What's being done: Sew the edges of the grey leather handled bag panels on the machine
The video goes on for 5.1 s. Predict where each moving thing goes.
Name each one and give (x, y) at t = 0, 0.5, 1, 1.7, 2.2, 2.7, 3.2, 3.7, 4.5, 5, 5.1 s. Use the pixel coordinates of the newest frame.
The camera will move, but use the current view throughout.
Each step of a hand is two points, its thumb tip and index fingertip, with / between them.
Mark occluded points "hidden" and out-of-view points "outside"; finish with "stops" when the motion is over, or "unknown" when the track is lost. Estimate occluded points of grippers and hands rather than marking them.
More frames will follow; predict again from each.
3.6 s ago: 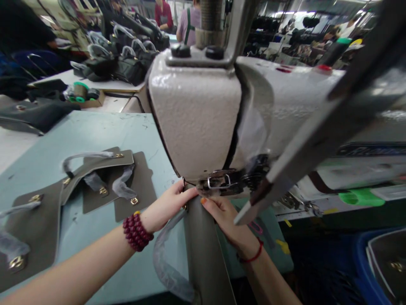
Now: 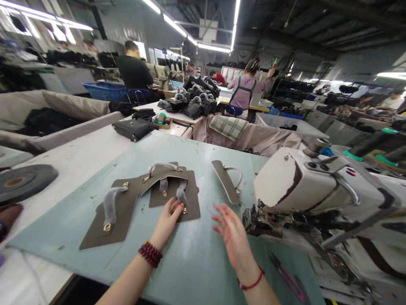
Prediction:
grey leather panel with wrapped handle: (187, 197) (197, 274) outside outside outside (204, 250) (219, 207) (223, 213) stops
left hand: (182, 203)/(179, 197) outside unknown
right hand: (225, 212)/(222, 208) (252, 272)/(232, 262) outside outside outside (265, 278)/(256, 284) (252, 233)/(243, 252) (254, 227)/(242, 241) (253, 228)/(245, 244) (251, 225)/(240, 239) (251, 225)/(239, 238)

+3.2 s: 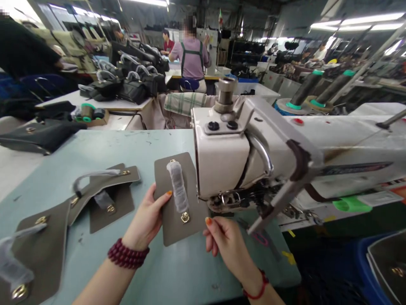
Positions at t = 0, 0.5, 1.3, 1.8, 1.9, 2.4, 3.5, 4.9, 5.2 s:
grey leather panel with wrapped handle: hidden hidden hidden hidden hidden hidden hidden (142, 153) (87, 184)
grey leather panel with wrapped handle: (178, 197) (184, 202) (187, 202) (184, 203) (184, 202) (179, 201) (181, 237) stops
pink thread snips: (259, 236) (259, 236) (259, 236) (259, 236) (259, 236) (259, 236) (259, 236) (244, 241) (182, 204)
left hand: (173, 191)/(168, 180) (182, 180)/(180, 172) (191, 211)/(184, 229) (191, 205)/(183, 226) (191, 205)/(184, 223) (190, 206)/(184, 217) (210, 232)/(215, 246) (143, 158)/(145, 168) (85, 194)/(92, 200)
right hand: (207, 217)/(204, 237) (211, 208)/(203, 225) (210, 210)/(205, 228) (209, 207)/(200, 225) (209, 206)/(199, 225) (205, 204)/(192, 221) (212, 206)/(219, 228) (242, 244)/(240, 232) (189, 210)/(193, 211)

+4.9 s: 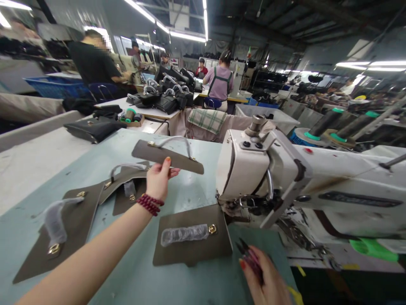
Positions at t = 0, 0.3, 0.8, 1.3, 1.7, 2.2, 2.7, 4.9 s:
grey leather panel with wrapped handle: (168, 156) (126, 172) hidden hidden hidden hidden hidden hidden
grey leather panel with wrapped handle: (192, 236) (192, 236) (192, 236) (194, 234) (169, 225) (168, 222) (179, 217) (195, 213)
pink thread snips: (249, 258) (197, 206) (259, 268) (259, 236) (259, 236) (259, 236) (259, 236) hidden
left hand: (172, 160)/(171, 168) (133, 178)/(134, 185) unknown
right hand: (246, 260)/(245, 249) (201, 213)/(204, 216) (254, 266)/(250, 272) (228, 238)/(221, 234) (220, 230)/(211, 244) (222, 227)/(213, 239) (221, 224)/(213, 237) (218, 215)/(210, 231)

